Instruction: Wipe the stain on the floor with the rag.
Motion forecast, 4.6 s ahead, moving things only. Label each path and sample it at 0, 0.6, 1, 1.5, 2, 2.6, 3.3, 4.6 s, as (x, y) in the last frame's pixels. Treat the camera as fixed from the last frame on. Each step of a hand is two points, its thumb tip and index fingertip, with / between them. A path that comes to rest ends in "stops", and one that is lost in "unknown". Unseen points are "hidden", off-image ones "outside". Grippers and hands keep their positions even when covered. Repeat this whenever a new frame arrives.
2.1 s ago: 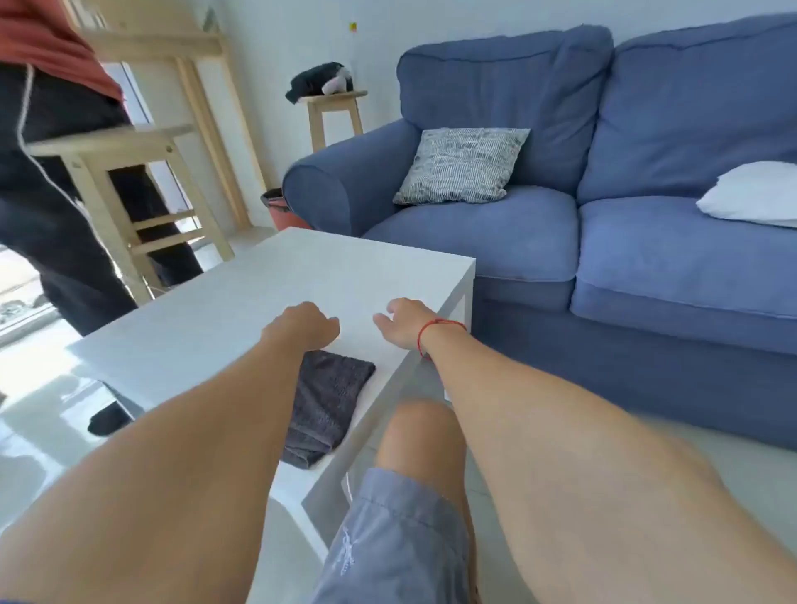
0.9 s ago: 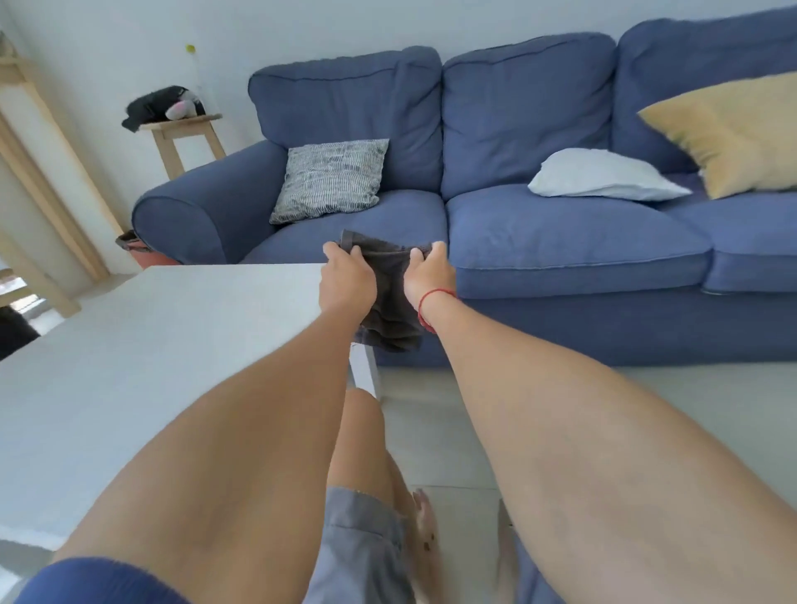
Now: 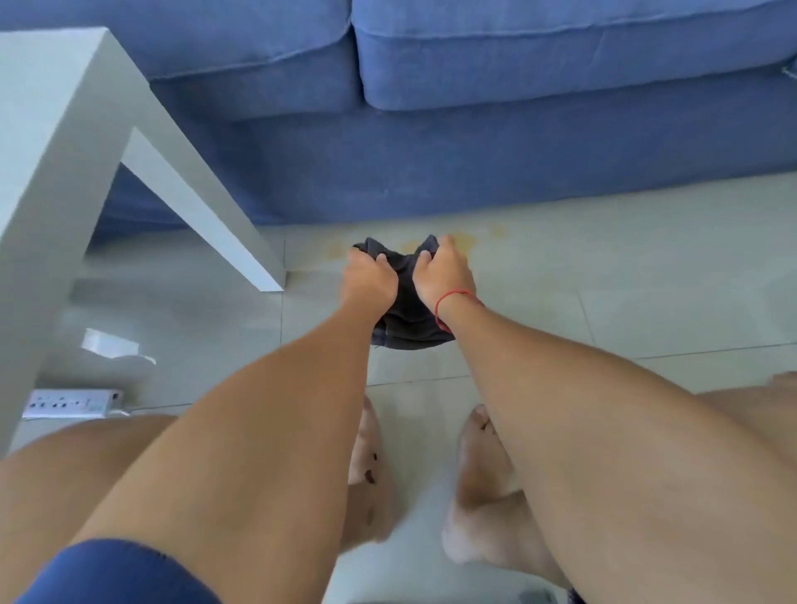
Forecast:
dark grey rag: (406, 295) (414, 324) (426, 325) (417, 295) (424, 313) (394, 280) (400, 269) (390, 284)
left hand: (378, 254)/(361, 260) (370, 288)/(356, 293) (343, 291)/(314, 280) (343, 290)/(316, 280) (339, 283)/(312, 266) (334, 286)/(306, 272) (334, 285)/(307, 271) (324, 300)/(297, 285)
right hand: (429, 250)/(435, 249) (422, 300)/(436, 279) (401, 316)/(408, 293) (385, 280)/(395, 260) (400, 309)/(400, 289) (365, 278)/(366, 259) (369, 265)/(371, 245) (366, 290)/(359, 275)

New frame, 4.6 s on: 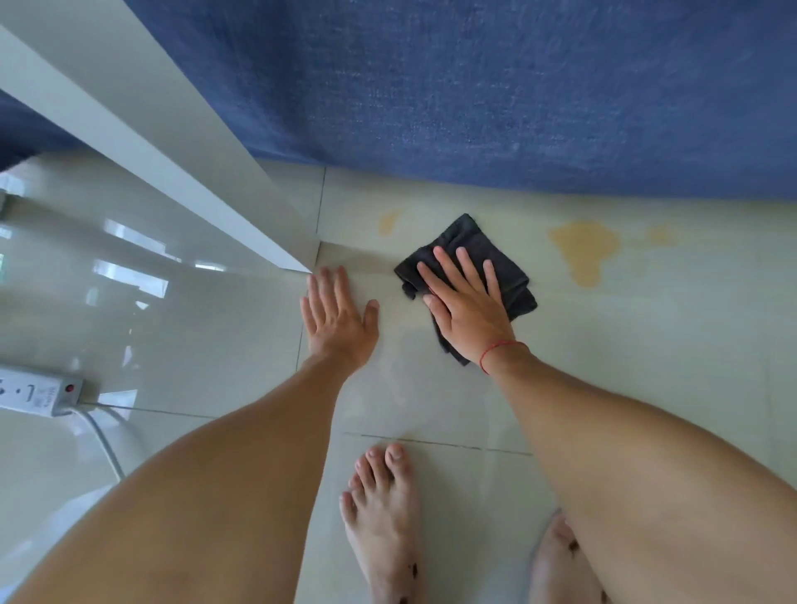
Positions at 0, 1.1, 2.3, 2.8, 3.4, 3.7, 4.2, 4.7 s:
dark grey rag: (466, 285) (461, 278) (500, 277) (487, 269) (538, 254) (514, 269) (603, 282) (562, 294)
left hand: (368, 299)/(331, 267) (326, 289)/(285, 268) (407, 258)/(389, 228) (407, 253)/(390, 223) (438, 247)/(426, 212) (439, 248)/(426, 211) (483, 245)/(462, 209) (485, 244)/(466, 208)
right hand: (432, 296)/(424, 267) (426, 286)/(421, 257) (471, 270)/(478, 236) (460, 266)/(466, 232) (511, 238)/(521, 209) (488, 265)/(488, 235) (582, 260)/(600, 235) (534, 288)/(533, 257)

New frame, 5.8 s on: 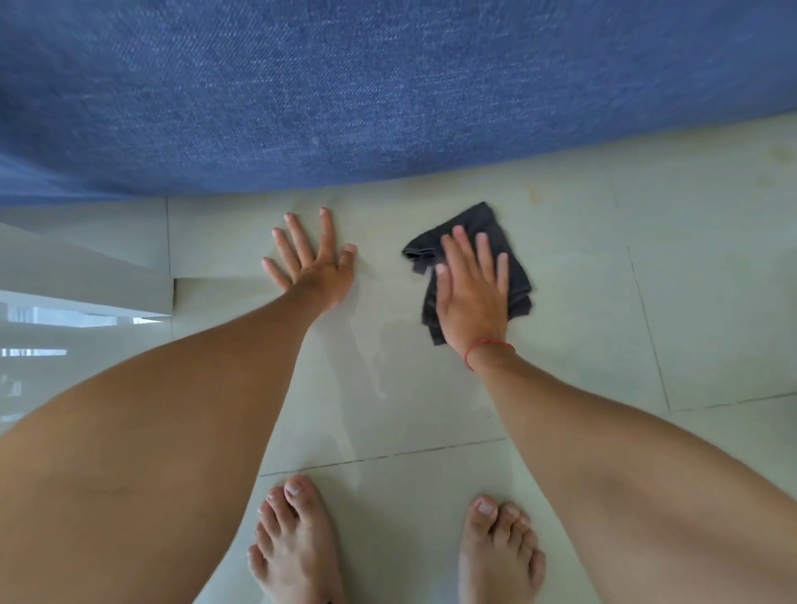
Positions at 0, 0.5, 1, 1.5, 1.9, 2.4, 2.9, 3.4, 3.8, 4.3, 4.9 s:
dark grey rag: (472, 270) (486, 216) (542, 270) (532, 212) (448, 253) (479, 232) (358, 268) (412, 242) (315, 266) (396, 261) (312, 306)
left hand: (349, 243)/(325, 210) (349, 243)/(325, 209) (376, 225)/(355, 188) (374, 228)/(355, 193) (345, 235)/(333, 197) (321, 249)/(293, 217) (251, 255)/(233, 225) (262, 265)/(240, 233) (241, 272)/(223, 239) (237, 313)/(205, 280) (225, 345)/(183, 316)
right hand: (446, 265)/(447, 238) (455, 195)/(470, 166) (514, 261)/(519, 234) (505, 188)/(522, 162) (418, 253)/(410, 230) (451, 211)/(462, 189) (326, 275)/(319, 251) (379, 231)/(385, 207) (280, 272)/(277, 243) (364, 254)/(370, 227) (286, 319)/(277, 292)

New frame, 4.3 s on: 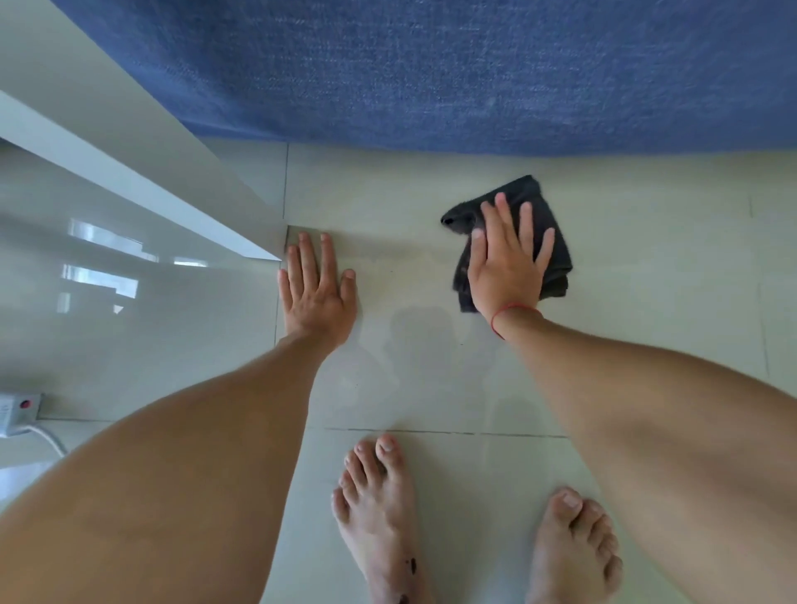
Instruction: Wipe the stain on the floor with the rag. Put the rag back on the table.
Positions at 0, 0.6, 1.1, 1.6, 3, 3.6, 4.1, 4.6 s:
dark grey rag: (511, 243) (419, 274) (417, 222) (496, 250) (484, 268) (513, 358) hidden hidden
left hand: (344, 269)/(317, 232) (330, 298)/(294, 264) (317, 294)/(278, 265) (389, 262)/(372, 261) (468, 251)/(445, 251) (493, 321)/(451, 303) unknown
right hand: (480, 231)/(487, 204) (393, 283)/(384, 255) (380, 220)/(385, 187) (467, 246)/(470, 215) (507, 252)/(524, 243) (561, 319)/(576, 306) unknown

